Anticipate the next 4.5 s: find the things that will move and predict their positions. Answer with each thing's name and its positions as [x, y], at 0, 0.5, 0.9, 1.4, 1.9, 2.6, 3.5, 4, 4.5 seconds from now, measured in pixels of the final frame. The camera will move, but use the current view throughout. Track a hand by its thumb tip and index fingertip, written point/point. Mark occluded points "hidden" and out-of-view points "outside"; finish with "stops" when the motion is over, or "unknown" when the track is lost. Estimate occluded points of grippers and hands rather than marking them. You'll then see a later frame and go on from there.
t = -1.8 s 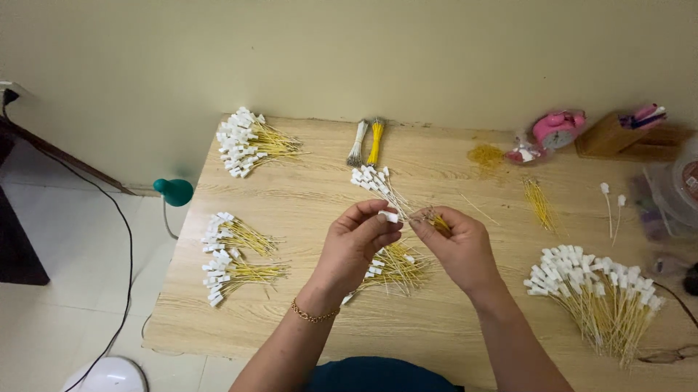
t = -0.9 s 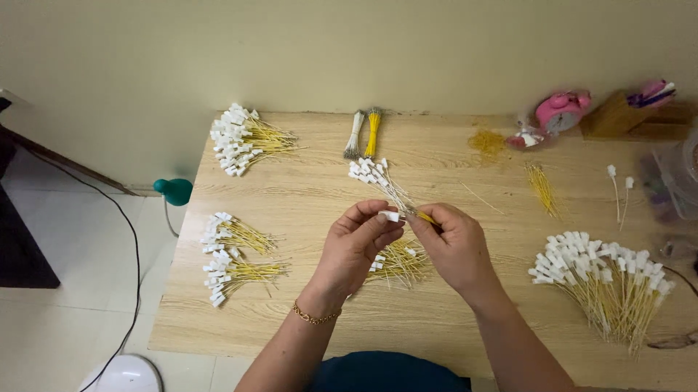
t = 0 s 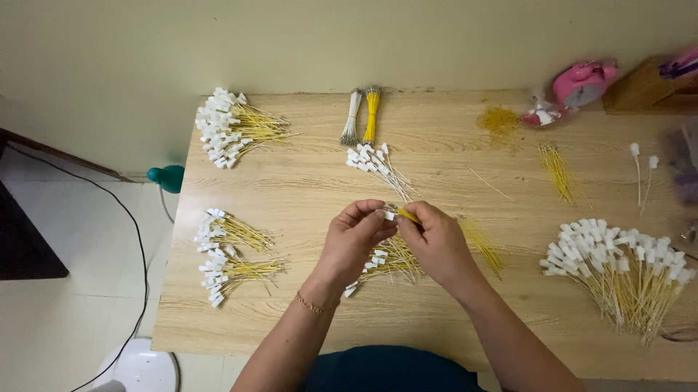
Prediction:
bunch of yellow wires: [407, 215] [465, 191] [460, 200] [446, 191] [432, 225] [434, 236] [396, 225] hidden hidden
white connector with wire lead: hidden hidden hidden [392, 166] [388, 214] [398, 228] [386, 225] stops
left hand: [382, 214]/[383, 206] [375, 183]/[373, 183] [381, 162]/[382, 164] [388, 170]/[392, 151] [374, 208]/[377, 192] [387, 224]/[389, 208] [380, 223]/[380, 217] [353, 174]/[354, 168] [370, 182]/[372, 179]
right hand: [398, 222]/[398, 224] [459, 194]/[454, 187] [441, 205]/[440, 204] [422, 198]/[424, 194] [415, 232]/[418, 235] [420, 243]/[418, 240] [393, 230]/[396, 232] [406, 220]/[401, 220] [401, 229]/[399, 226]

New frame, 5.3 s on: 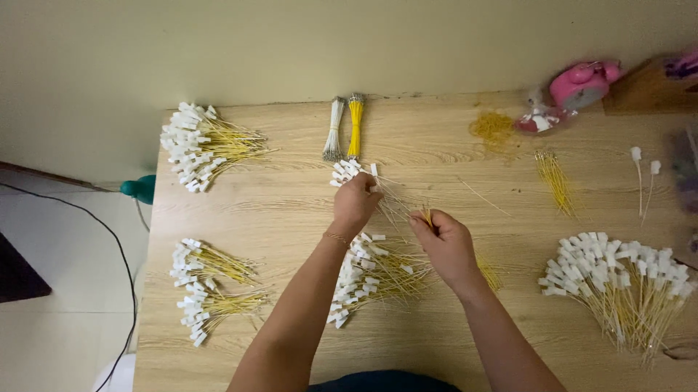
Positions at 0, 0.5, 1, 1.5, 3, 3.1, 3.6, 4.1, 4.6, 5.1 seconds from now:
bunch of yellow wires: [429, 219] [420, 246] [412, 286] [412, 287] [411, 240] [413, 235] [437, 246] [450, 238] [407, 262] [416, 308]
white connector with wire lead: [376, 191] [359, 223] [373, 268] [378, 273] hidden hidden hidden hidden hidden hidden
white connector with wire lead: hidden hidden hidden hidden hidden hidden hidden hidden [370, 229] [375, 283]
left hand: [380, 198]/[372, 187] [365, 223]/[359, 211] [359, 254]/[358, 246] [368, 259]/[365, 250] [365, 176]/[354, 170] [363, 176]/[355, 173] [367, 177]/[361, 171] [380, 173]/[368, 160] [365, 224]/[365, 210] [355, 263]/[362, 257]
right hand: [415, 224]/[412, 220] [397, 249]/[396, 243] [393, 288]/[396, 289] [397, 294]/[394, 290] [398, 246]/[397, 242] [400, 240]/[398, 236] [427, 249]/[421, 250] [437, 240]/[431, 234] [392, 270]/[394, 266] [398, 313]/[399, 315]

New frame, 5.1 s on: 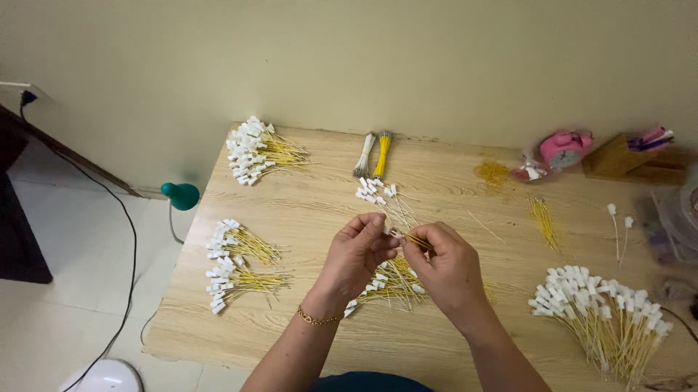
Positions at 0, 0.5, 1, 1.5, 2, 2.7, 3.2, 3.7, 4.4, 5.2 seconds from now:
bunch of yellow wires: [420, 242] [419, 241] [398, 249] [448, 242] [443, 228] [434, 205] [412, 217] [421, 235] [419, 244] [405, 249]
white connector with wire lead: [390, 231] [394, 236] [388, 247] hidden hidden hidden hidden hidden hidden hidden
white connector with wire lead: hidden hidden hidden hidden hidden [384, 176] [389, 210] [380, 226] [387, 236] [386, 248]
left hand: [376, 220]/[380, 221] [386, 226]/[386, 226] [385, 243]/[382, 244] [368, 243]/[361, 235] [395, 190]/[394, 180] [390, 180]/[392, 169] [387, 212]/[386, 205] [370, 224]/[370, 210] [375, 235]/[374, 221] [378, 247]/[382, 235]
right hand: [407, 246]/[408, 247] [408, 244]/[405, 242] [391, 253]/[397, 255] [442, 245]/[443, 244] [397, 243]/[397, 242] [426, 207]/[422, 206] [399, 220]/[396, 218] [402, 239]/[403, 235] [405, 249]/[402, 241] [395, 251]/[397, 251]

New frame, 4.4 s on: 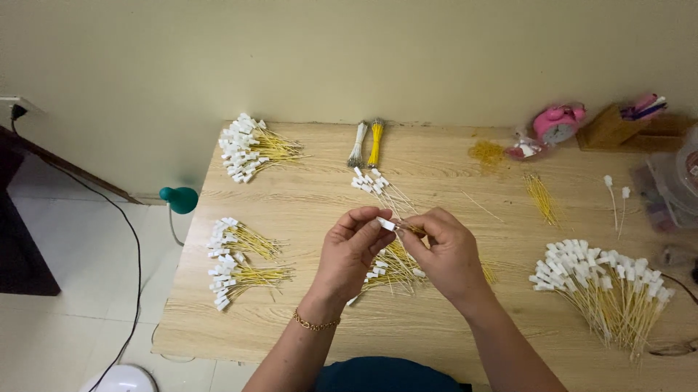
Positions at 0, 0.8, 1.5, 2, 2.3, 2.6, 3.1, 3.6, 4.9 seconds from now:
bunch of yellow wires: [418, 231] [405, 237] [410, 221] [413, 211] [408, 210] [413, 219] [419, 232] [422, 236] hidden
white connector with wire lead: hidden hidden hidden [348, 164] [363, 181] [378, 203] [387, 216] [392, 221] hidden
left hand: [375, 224]/[373, 210] [378, 237]/[382, 225] [362, 182]/[350, 188] [351, 166]/[346, 164] [357, 182]/[358, 172] [370, 204]/[370, 190] [378, 215]/[377, 204] [382, 221]/[382, 209] [360, 202]/[357, 195]
right hand: [404, 236]/[401, 229] [395, 239]/[397, 240] [394, 247]/[386, 237] [398, 212]/[398, 206] [393, 213]/[392, 208] [402, 218]/[402, 216] [408, 231]/[406, 229] [411, 234]/[410, 232] [390, 257]/[387, 255]

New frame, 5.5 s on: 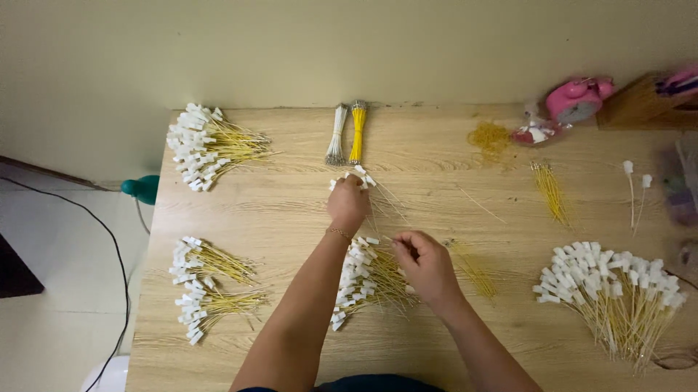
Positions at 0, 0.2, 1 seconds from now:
bunch of yellow wires: [406, 245] [412, 238] [409, 312]
white connector with wire lead: hidden [359, 180] [348, 271]
left hand: [366, 193]/[360, 187] [363, 185]/[355, 175] [338, 274]/[335, 254]
right hand: [396, 247]/[394, 243] [399, 240]/[398, 238] [386, 311]/[385, 305]

